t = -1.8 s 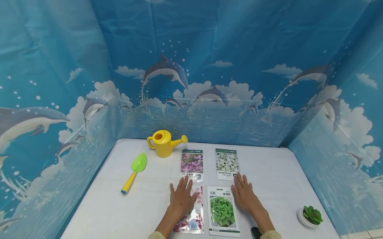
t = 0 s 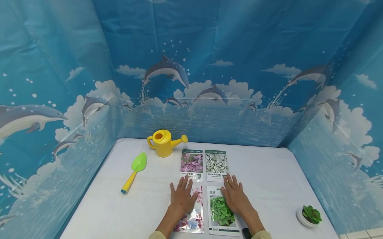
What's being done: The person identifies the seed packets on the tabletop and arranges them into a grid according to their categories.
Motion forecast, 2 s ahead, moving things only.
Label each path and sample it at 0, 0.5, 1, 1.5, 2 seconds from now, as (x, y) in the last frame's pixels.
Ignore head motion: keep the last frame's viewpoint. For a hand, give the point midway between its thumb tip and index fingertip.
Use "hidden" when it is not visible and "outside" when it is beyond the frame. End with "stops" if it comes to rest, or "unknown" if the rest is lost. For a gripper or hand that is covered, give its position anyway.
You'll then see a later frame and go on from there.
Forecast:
left hand: (200, 187) (201, 185) (201, 186) (201, 186) (195, 195)

